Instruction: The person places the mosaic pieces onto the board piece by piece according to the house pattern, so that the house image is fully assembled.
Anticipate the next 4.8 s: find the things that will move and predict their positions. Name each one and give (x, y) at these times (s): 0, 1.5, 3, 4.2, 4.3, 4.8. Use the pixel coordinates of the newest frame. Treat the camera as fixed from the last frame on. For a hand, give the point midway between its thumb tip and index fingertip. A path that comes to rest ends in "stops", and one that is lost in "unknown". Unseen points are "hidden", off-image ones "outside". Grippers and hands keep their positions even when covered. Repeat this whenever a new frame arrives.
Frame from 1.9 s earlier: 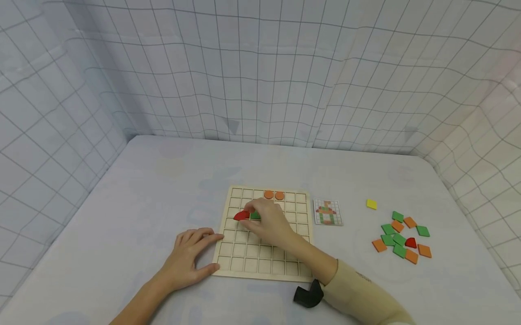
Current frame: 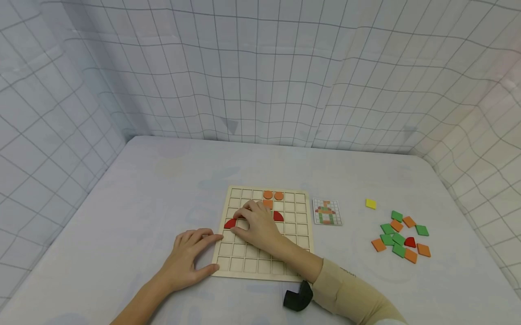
yellow square tile: (371, 204) hidden (370, 197) (298, 203) (289, 206) (256, 216)
right hand: (224, 224) (352, 189) (365, 200) (291, 205) (283, 208) (250, 219)

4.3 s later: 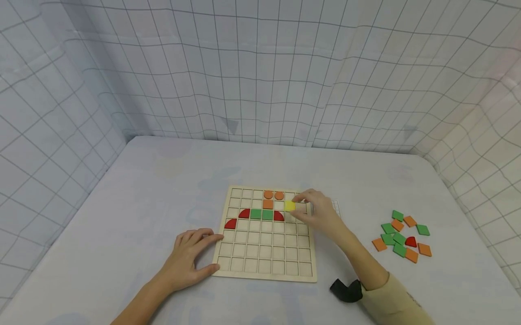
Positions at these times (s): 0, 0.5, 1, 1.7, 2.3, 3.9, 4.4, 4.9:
yellow square tile: (290, 206) (257, 216) (246, 221) stops
right hand: (283, 208) (251, 218) (239, 222) (237, 224) (237, 225) (355, 195) (398, 207) (403, 222)

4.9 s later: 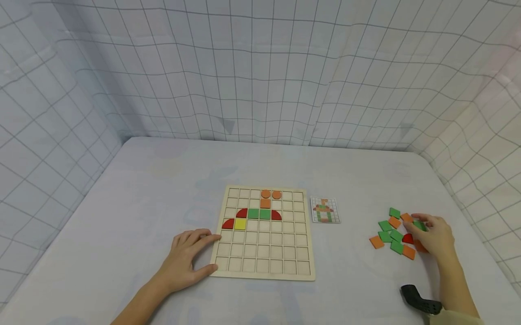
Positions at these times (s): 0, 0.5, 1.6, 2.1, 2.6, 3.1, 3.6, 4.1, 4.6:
orange square tile: (406, 218) (407, 218) (346, 193) (295, 206) (262, 217) (254, 223) stops
right hand: (400, 219) (400, 220) (341, 196) (288, 207) (255, 219) (246, 225) (245, 226) (247, 224) (283, 206)

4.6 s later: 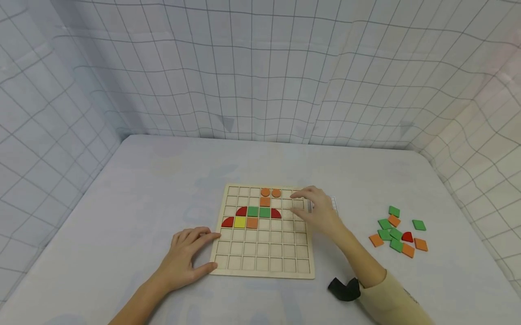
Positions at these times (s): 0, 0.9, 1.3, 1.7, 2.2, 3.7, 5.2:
orange square tile: (376, 240) (376, 240) (376, 240) (376, 240) (376, 239) (297, 213) (264, 223)
right hand: (283, 204) (356, 220) (368, 233) (369, 240) (369, 241) (289, 215) (257, 226)

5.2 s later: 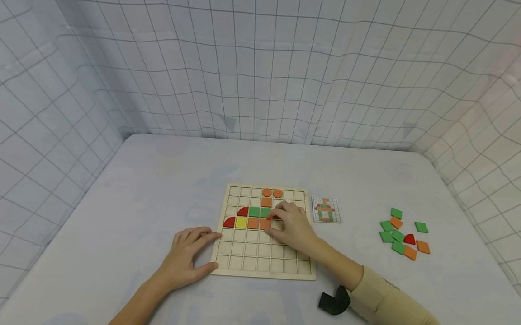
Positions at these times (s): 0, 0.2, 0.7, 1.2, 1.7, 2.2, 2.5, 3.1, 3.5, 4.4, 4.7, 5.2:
orange square tile: (396, 222) (396, 222) (396, 222) (396, 222) (396, 222) (396, 221) (396, 222) (396, 220) (383, 205) (299, 209) (283, 220) (278, 225)
right hand: (258, 226) (258, 225) (292, 201) (355, 198) (383, 213) (390, 223) (391, 224) (391, 222) (377, 209) (293, 212) (278, 222) (273, 226)

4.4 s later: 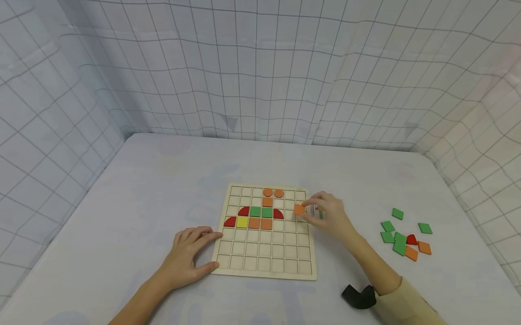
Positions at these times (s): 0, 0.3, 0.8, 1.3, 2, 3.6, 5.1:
orange square tile: (300, 209) (284, 220) (279, 225) stops
red quarter-circle tile: (412, 240) (412, 240) (412, 240) (412, 240) (412, 240) (411, 239) (354, 208)
right hand: (294, 212) (279, 222) (274, 226) (273, 226) (327, 201) (402, 240) (346, 211)

